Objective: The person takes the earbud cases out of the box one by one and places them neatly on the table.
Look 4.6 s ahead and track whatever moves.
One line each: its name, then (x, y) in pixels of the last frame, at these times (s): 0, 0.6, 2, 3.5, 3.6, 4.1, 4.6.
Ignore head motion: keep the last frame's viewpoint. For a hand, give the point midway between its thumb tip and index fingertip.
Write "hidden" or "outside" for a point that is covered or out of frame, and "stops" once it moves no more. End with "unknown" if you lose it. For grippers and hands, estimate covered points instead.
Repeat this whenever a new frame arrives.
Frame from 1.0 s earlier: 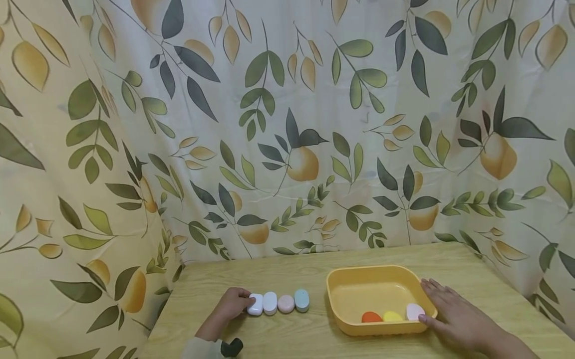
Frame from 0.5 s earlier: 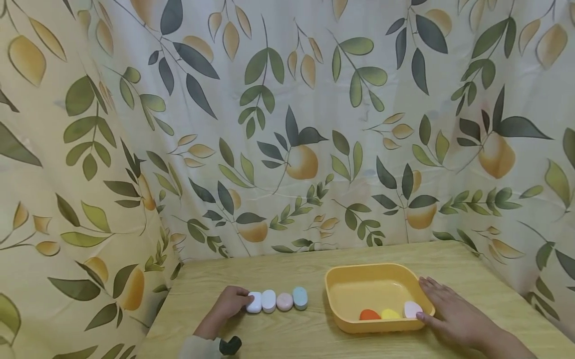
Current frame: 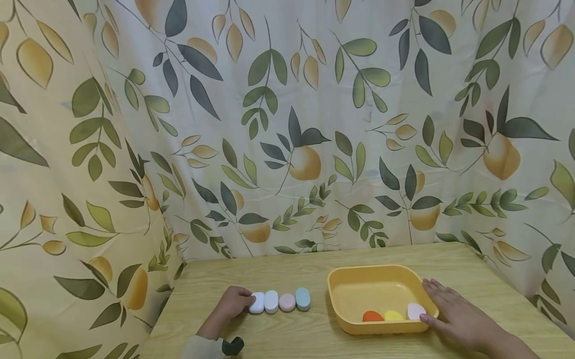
left hand: (264, 296) (266, 283) (313, 268) (367, 278) (368, 279) (376, 285) (384, 291)

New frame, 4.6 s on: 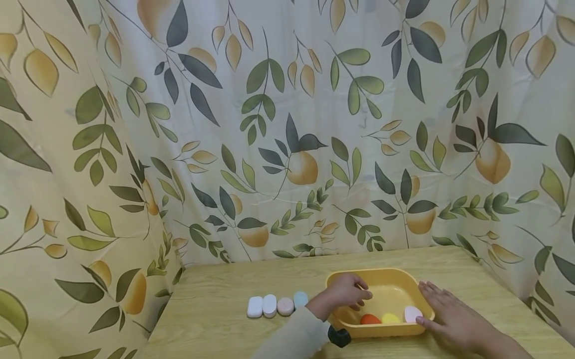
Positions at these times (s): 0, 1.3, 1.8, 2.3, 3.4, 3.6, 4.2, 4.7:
round red-orange earbud case: (370, 320) (370, 320) (374, 320) hidden (366, 307) (362, 304) (352, 299) (335, 299)
left hand: (380, 293) (384, 310) (385, 316) unknown

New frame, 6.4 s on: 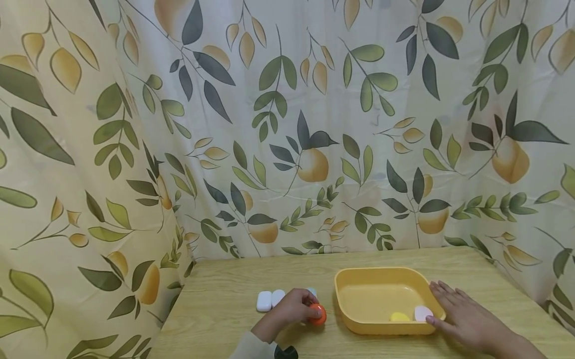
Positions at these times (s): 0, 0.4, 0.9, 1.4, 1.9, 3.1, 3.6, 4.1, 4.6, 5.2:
round red-orange earbud case: (317, 314) (313, 321) stops
left hand: (330, 310) (326, 316) (323, 318) (322, 320) (321, 321) (322, 322) (322, 320) (322, 312) (335, 297) (349, 287)

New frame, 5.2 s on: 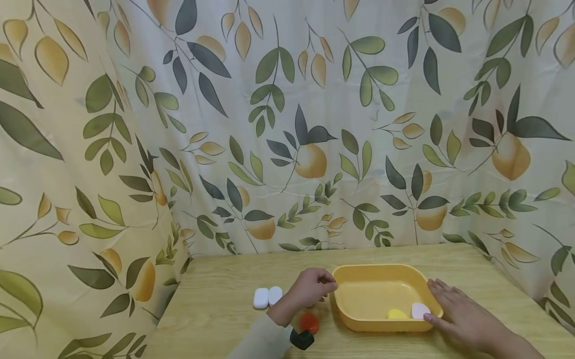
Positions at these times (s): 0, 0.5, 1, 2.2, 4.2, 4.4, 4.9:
left hand: (347, 285) (359, 279) (371, 282) (383, 287) unknown

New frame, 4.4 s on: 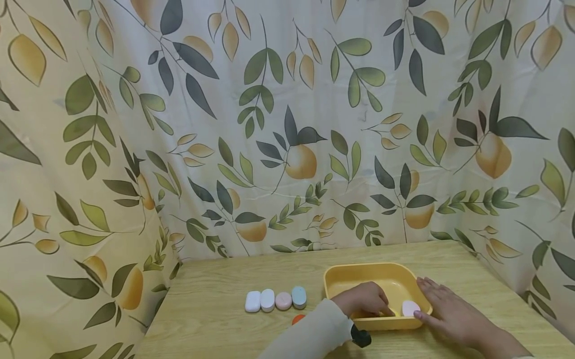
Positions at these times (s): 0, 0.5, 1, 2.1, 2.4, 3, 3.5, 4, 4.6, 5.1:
round yellow earbud case: (391, 312) (392, 311) (388, 309) (371, 297) (361, 294) (352, 294) (341, 292) (325, 291) (313, 297) (301, 303)
left hand: (401, 310) (402, 312) (400, 308) (380, 292) (371, 288) (362, 288) (351, 286) (337, 285) (324, 291) (312, 296)

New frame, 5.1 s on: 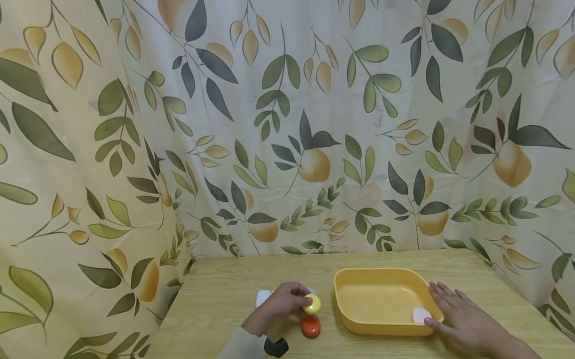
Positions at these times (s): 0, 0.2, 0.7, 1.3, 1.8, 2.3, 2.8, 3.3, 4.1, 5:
round yellow earbud case: (311, 304) (307, 303) (300, 307) (292, 313) (292, 319) (291, 325) stops
left hand: (322, 298) (318, 298) (310, 301) (303, 307) (304, 313) (303, 319) (303, 320) (303, 320) (302, 322) (298, 312)

